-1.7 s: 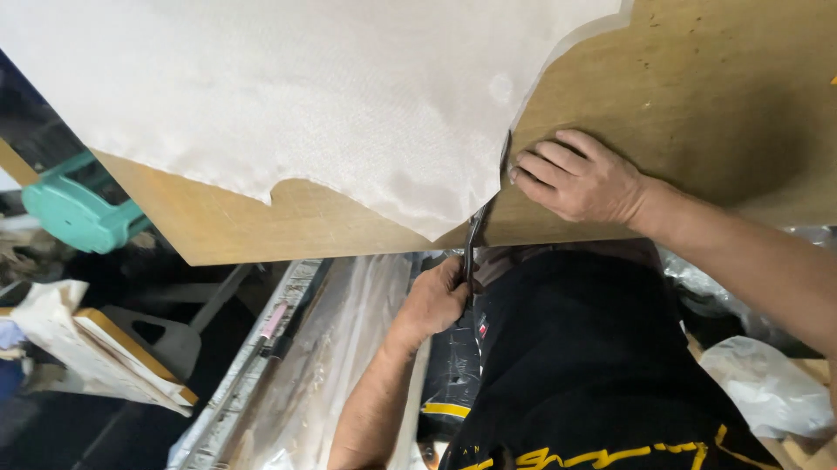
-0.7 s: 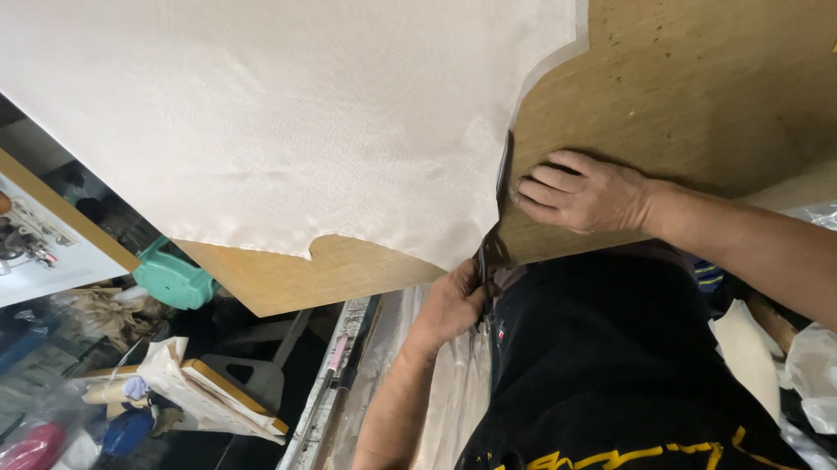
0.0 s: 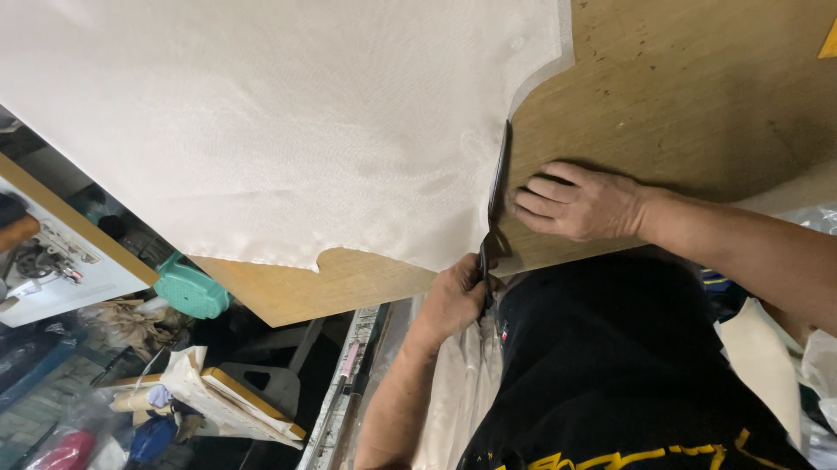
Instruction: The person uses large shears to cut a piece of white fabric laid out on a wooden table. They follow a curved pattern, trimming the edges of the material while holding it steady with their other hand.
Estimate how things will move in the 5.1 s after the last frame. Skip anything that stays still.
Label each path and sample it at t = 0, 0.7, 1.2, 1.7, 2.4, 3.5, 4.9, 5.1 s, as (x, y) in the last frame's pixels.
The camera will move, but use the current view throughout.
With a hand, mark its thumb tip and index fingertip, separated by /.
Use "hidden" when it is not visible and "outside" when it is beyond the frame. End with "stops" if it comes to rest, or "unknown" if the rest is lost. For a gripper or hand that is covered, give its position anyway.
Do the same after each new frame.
large metal shears: (492, 219) (489, 197) (488, 196) (483, 182) (479, 169) (456, 154) (452, 123) (456, 118)
left hand: (496, 281)/(500, 268) (497, 272)/(501, 258) (474, 266)/(492, 254) (467, 251)/(480, 243) (463, 240)/(475, 232) (415, 216)/(433, 213) (401, 176)/(419, 175) (399, 171)/(424, 171)
right hand: (531, 219)/(519, 207) (531, 219)/(518, 206) (527, 152)/(540, 88) (503, 135)/(560, 47) (500, 132)/(556, 49) (523, 118)/(574, 32) (577, 68)/(587, 46) (575, 71)/(586, 46)

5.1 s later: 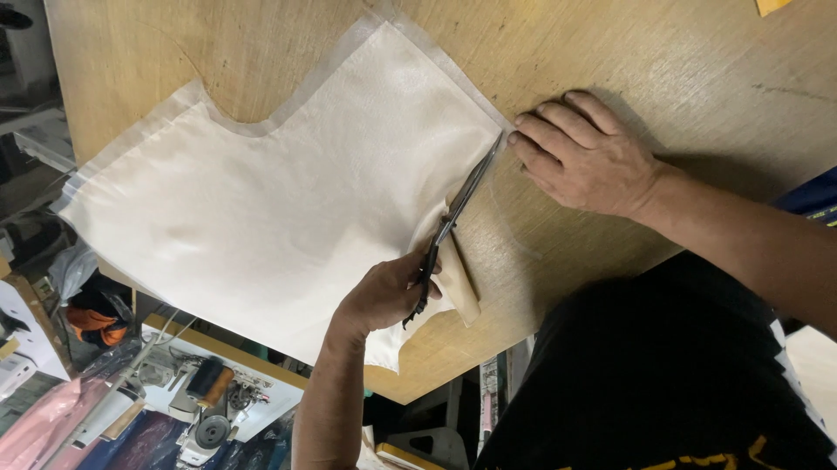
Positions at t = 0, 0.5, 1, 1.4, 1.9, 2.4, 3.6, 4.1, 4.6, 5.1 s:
large metal shears: (447, 222) (451, 216) (444, 275) (367, 287) (395, 301) (464, 322) (580, 241) (580, 232) (582, 227) (567, 215)
sheer fabric trimming: hidden hidden hidden hidden hidden hidden (519, 140) (520, 133) (522, 126) (517, 117)
left hand: (418, 286)/(440, 273) (433, 282)/(445, 266) (457, 343)/(468, 327) (414, 322)/(403, 313) (436, 330)/(424, 330) (498, 352)/(490, 354) (626, 308)/(637, 296) (632, 293)/(634, 282) (631, 295)/(639, 278) (626, 279)/(631, 260)
right hand: (516, 157)/(514, 135) (519, 167)/(515, 142) (520, 189)/(513, 144) (670, 272)/(635, 248) (514, 258)/(482, 210) (547, 292)/(487, 228) (550, 177)/(554, 182) stops

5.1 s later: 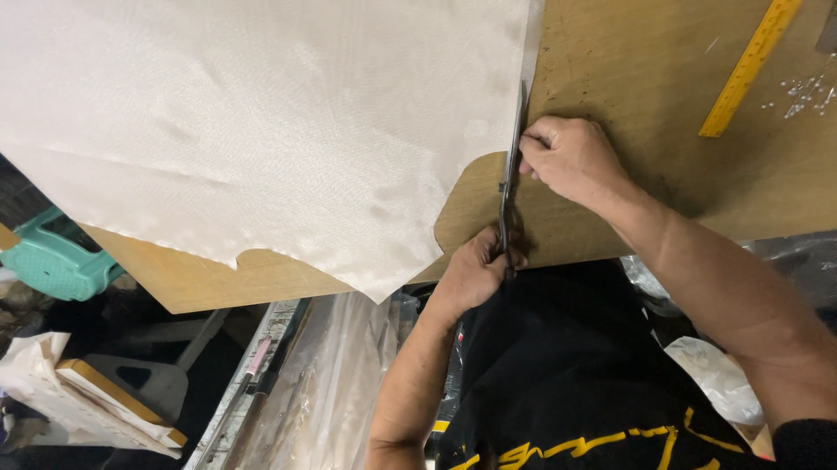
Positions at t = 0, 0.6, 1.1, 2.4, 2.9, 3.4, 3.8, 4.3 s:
large metal shears: (506, 187) (508, 171) (508, 164) (515, 128) (519, 99) (321, 209) (206, 155) (166, 63)
white fabric piece: (275, 117) (275, 117) (275, 117) (275, 117) (275, 117) (275, 117) (285, 115) (260, 106)
sheer fabric trimming: (531, 78) (532, 58) (533, 40) (535, 19) (538, 38) (554, 139) hidden hidden
left hand: (522, 257)/(525, 247) (507, 241)/(522, 237) (515, 235)/(527, 232) (531, 197)/(534, 202) (541, 178)/(538, 188) (363, 263)/(359, 249) (257, 203)/(240, 206) (215, 127)/(194, 130)
right hand: (520, 144)/(517, 149) (543, 72)/(544, 58) (543, 58)/(545, 34) (538, 56)/(530, 40) (543, 58)/(533, 46) (547, 180)/(547, 167) (513, 175)/(509, 151) (479, 216)/(508, 166)

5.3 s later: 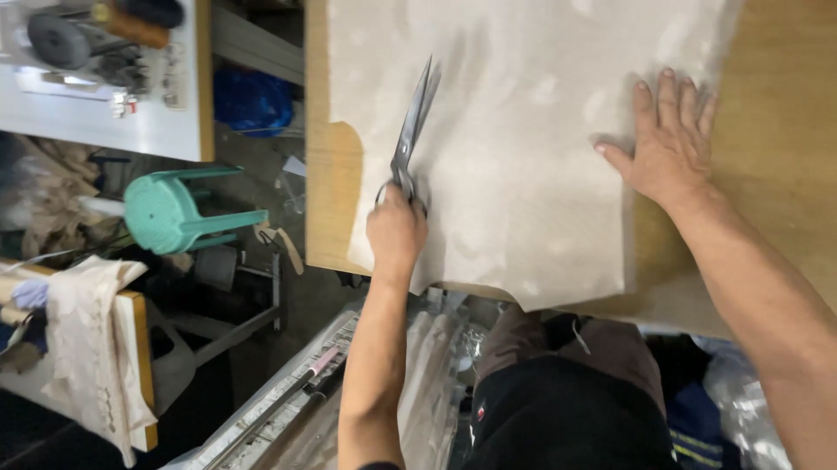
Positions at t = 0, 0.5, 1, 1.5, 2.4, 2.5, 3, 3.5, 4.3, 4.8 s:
large metal shears: (402, 157) (558, 362) (586, 377) (618, 363) (623, 354) (624, 352) (627, 337) (626, 326) (626, 303) (624, 292)
white fabric piece: (523, 117) (443, 227) stops
left hand: (412, 202)/(399, 198) (562, 424)/(548, 417) (601, 442)/(581, 434) (638, 428)/(623, 428) (637, 423)/(648, 405) (640, 417)/(647, 399) (653, 403)/(654, 390) (653, 387)/(652, 376) (655, 363)/(654, 354) (651, 350)/(649, 342)
right hand: (601, 146)/(641, 82) (667, 282)/(672, 253) (636, 296)/(630, 280) (640, 296)/(635, 284) (637, 301)/(633, 290) stops

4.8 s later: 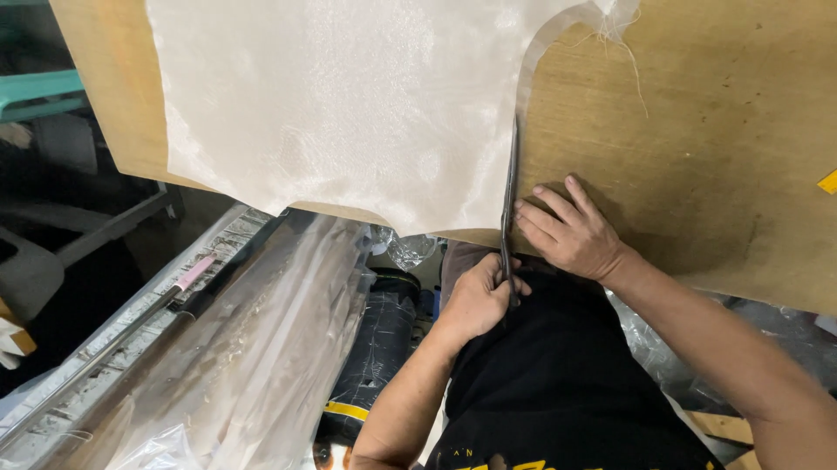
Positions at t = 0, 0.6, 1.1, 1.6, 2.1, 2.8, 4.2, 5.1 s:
large metal shears: (506, 215) (505, 202) (503, 187) (498, 185) (490, 172) (476, 146) (436, 87) (445, 48)
left hand: (518, 281)/(521, 269) (514, 271)/(518, 262) (511, 258)/(515, 250) (500, 256)/(508, 249) (489, 244)/(494, 239) (468, 221)/(469, 222) (388, 147)/(396, 152) (389, 98)/(385, 107)
right hand: (518, 223)/(518, 216) (523, 224)/(517, 213) (523, 222)/(517, 214) (518, 155)/(517, 132) (513, 138)/(518, 121) (509, 131)/(522, 118) (510, 131)/(517, 113) (510, 129)/(515, 114)

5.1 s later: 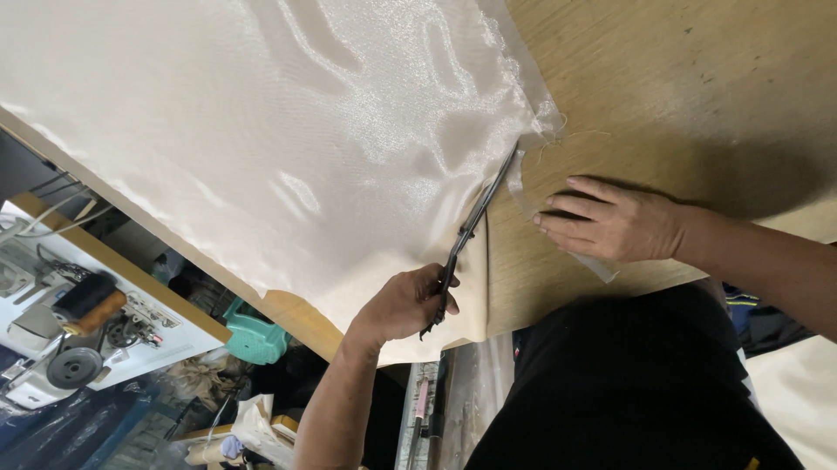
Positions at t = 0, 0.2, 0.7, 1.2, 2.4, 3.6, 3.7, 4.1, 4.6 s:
large metal shears: (466, 232) (464, 227) (462, 226) (472, 299) (682, 212) (671, 196) (670, 197) (662, 197) (665, 221)
left hand: (454, 302)/(457, 296) (450, 298)/(453, 291) (442, 295)/(450, 287) (467, 372)/(478, 350) (799, 244)/(770, 204) (788, 220)/(774, 198) (784, 220)/(774, 200) (773, 220)/(763, 200) (782, 229)/(770, 210)
right hand: (553, 243)/(548, 229) (553, 244)/(546, 229) (552, 248)/(546, 231) (526, 193)/(519, 153) (583, 144)/(549, 120) stops

